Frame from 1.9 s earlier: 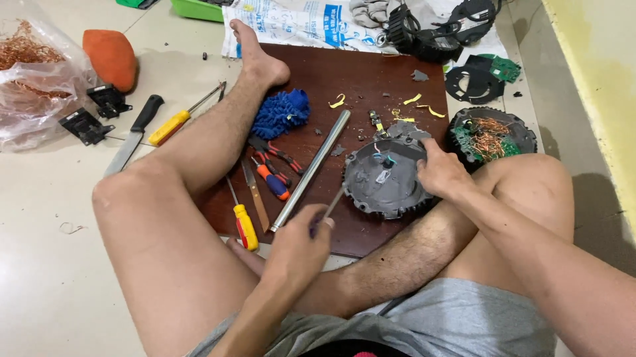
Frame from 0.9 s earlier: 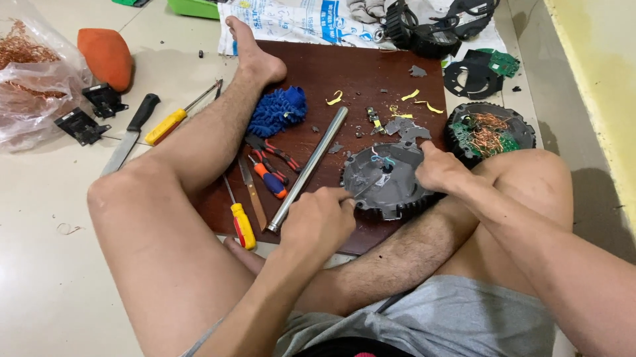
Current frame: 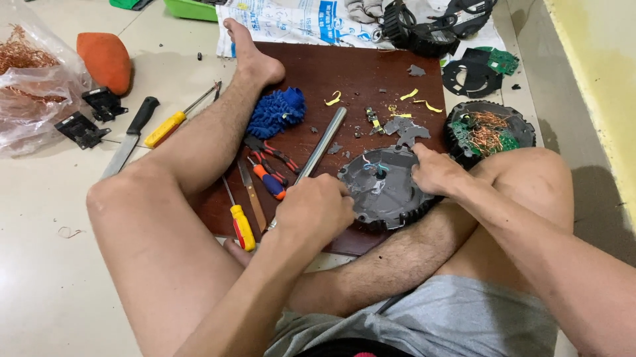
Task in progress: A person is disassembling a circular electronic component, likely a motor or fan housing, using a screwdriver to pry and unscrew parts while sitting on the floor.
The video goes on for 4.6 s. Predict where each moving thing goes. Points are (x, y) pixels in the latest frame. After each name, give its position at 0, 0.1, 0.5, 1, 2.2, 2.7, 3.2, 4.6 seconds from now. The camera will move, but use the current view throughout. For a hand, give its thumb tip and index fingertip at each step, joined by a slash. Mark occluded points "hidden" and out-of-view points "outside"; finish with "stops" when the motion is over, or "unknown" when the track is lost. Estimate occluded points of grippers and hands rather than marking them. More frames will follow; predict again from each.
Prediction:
round gray finned motor housing: (386, 187) (386, 187) (385, 188) (383, 189) (384, 183) (382, 180) (375, 150) (381, 184)
long screwdriver with dark blue handle: (357, 197) (354, 200) (356, 217) (363, 220) hidden hidden hidden (393, 220)
left hand: (339, 200)/(347, 203) (339, 204)/(346, 207) (342, 222)/(347, 227) (351, 226)/(355, 229) (378, 229)/(376, 210) (389, 217)/(390, 217) (384, 199)/(384, 199) (397, 247)/(389, 246)
right hand: (413, 170)/(412, 156) (412, 170)/(411, 156) (413, 170)/(412, 156) (410, 170)/(411, 156) (413, 168)/(415, 153) (413, 166)/(417, 151) (417, 166)/(430, 172) (412, 146)/(408, 155)

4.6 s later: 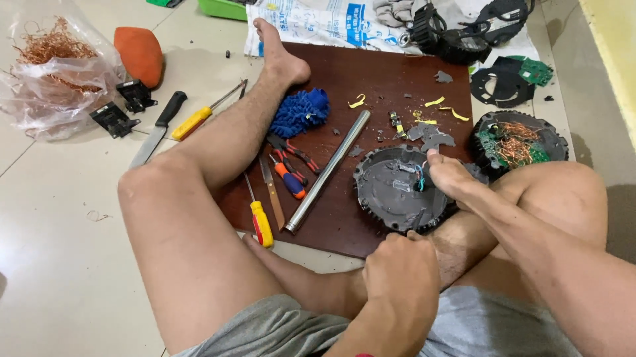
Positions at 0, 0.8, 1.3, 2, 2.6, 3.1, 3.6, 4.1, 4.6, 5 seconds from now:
long screwdriver with dark blue handle: (413, 226) (410, 227) (396, 224) (394, 220) (393, 217) (414, 219) hidden hidden hidden hidden
left hand: (416, 254)/(407, 252) (401, 265)/(400, 236) (385, 238)/(392, 232) (378, 233)/(382, 234) (382, 227)/(386, 221) (402, 232)/(407, 234) (413, 235)/(413, 237) (407, 261)/(405, 259) (390, 260)/(390, 249) (390, 246)/(394, 235)
right hand: (435, 152)/(431, 162) (436, 152)/(434, 159) (432, 148)/(441, 162) (425, 144)/(430, 155) (430, 151)/(435, 167) (427, 151)/(433, 168) (431, 153)/(433, 172) (437, 150)/(438, 164) (436, 153)/(439, 166) (426, 147)/(430, 164)

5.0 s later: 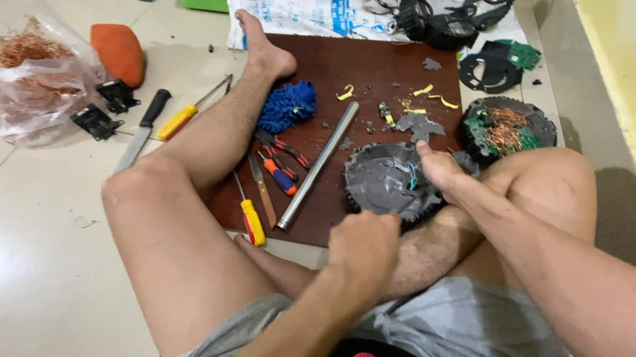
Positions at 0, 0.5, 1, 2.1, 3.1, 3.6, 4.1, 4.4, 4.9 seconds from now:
long screwdriver with dark blue handle: hidden hidden (379, 206) (367, 214) (393, 200) (388, 195) (382, 190) (361, 196) (295, 201)
black cable with colored wire ends: (412, 178) (412, 178) (412, 178) (412, 178) (412, 178) (412, 178) (412, 178) (393, 176) (394, 169)
left hand: (379, 242)/(383, 231) (405, 226)/(401, 211) (366, 218)/(373, 209) (358, 232)/(364, 226) (389, 211)/(390, 208) (384, 196)/(387, 198) (371, 197)/(375, 200) (352, 205)/(357, 200) (295, 226)/(289, 205)
right hand: (414, 140)/(420, 157) (418, 139)/(428, 161) (414, 194)/(417, 179) (420, 124)/(438, 136) (424, 149)/(424, 159) (426, 149)/(422, 163) (416, 152)/(418, 154) (410, 190)/(402, 169) (398, 178)/(410, 167)

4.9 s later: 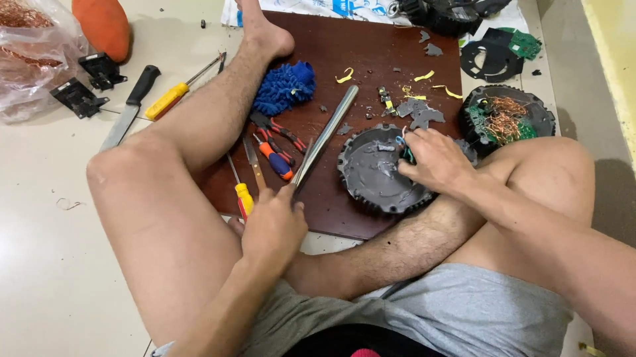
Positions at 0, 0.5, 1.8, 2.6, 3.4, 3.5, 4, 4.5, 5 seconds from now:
round gray finned motor housing: (387, 170) (399, 149) (356, 183) (356, 183) (356, 183) (347, 183) (354, 178) (395, 166) (384, 188)
long screwdriver with dark blue handle: (298, 183) (338, 233) stops
black cable with colored wire ends: (405, 149) hidden (405, 160) (429, 102) (421, 144) (421, 144) (421, 144) (390, 154) (385, 166)
left hand: (297, 209)/(291, 187) (415, 191)/(411, 183) (333, 143)/(322, 130) (374, 133)/(376, 133) (362, 137)/(347, 124) (324, 151)/(297, 137) (351, 161)/(314, 160) (433, 178)/(425, 180) (357, 173)/(355, 175)
right hand: (401, 162)/(413, 152) (464, 100)/(449, 117) (436, 189)/(440, 182) (514, 110)/(507, 105) (396, 171)/(401, 167) (380, 174)/(405, 163) (370, 158)/(383, 161) (431, 139)/(413, 154) (398, 151)/(404, 165)

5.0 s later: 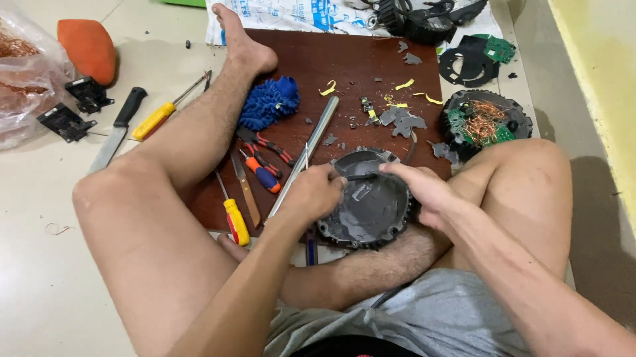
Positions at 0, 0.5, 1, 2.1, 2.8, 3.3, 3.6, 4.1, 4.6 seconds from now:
round gray finned motor housing: (364, 198) (371, 167) (374, 169) (374, 169) (369, 171) (372, 175) (377, 181) stops
long screwdriver with dark blue handle: (310, 238) (310, 238) (310, 238) (310, 238) (241, 216) (288, 224) (320, 222) (374, 209) hidden
black cable with colored wire ends: (362, 178) (249, 107) (323, 110) (519, 106) (534, 100) stops
left hand: (339, 184)/(338, 186) (204, 121)/(222, 136) (283, 104)/(292, 122) (336, 217)/(320, 204) (306, 233)/(293, 211) (314, 254)/(300, 216) (329, 232)/(329, 210) (369, 235)/(369, 230) (387, 241)/(383, 239)
right hand: (377, 162)/(385, 174) (397, 147)/(417, 159) (389, 139)/(397, 140) (503, 108)/(516, 105) (401, 144)/(425, 149) (408, 159)/(406, 157) (410, 133)/(415, 146) stops

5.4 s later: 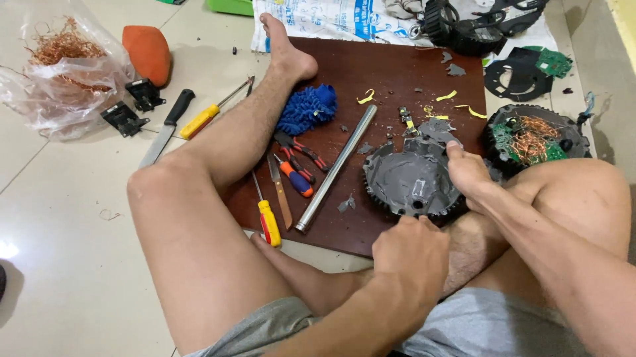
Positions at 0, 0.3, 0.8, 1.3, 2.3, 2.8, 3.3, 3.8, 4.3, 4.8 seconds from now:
round gray finned motor housing: (413, 182) (409, 184) (402, 193) (403, 195) (409, 195) (416, 193) (406, 213) (401, 197) (403, 196) (409, 198)
left hand: (428, 245)/(415, 236) (404, 236)/(404, 229) (375, 229)/(376, 229) (352, 231)/(357, 233) (376, 201)/(374, 201) (391, 191)/(380, 196) (378, 179)/(376, 183) (365, 232)/(370, 227) (396, 231)/(398, 230) (398, 206)/(395, 212)
right hand: (455, 145)/(451, 159) (449, 143)/(444, 169) (433, 156)/(435, 169) (409, 156)/(412, 152) (427, 179)/(431, 166) (430, 178)/(435, 163) (408, 185)/(406, 173) (422, 178)/(424, 165) stops

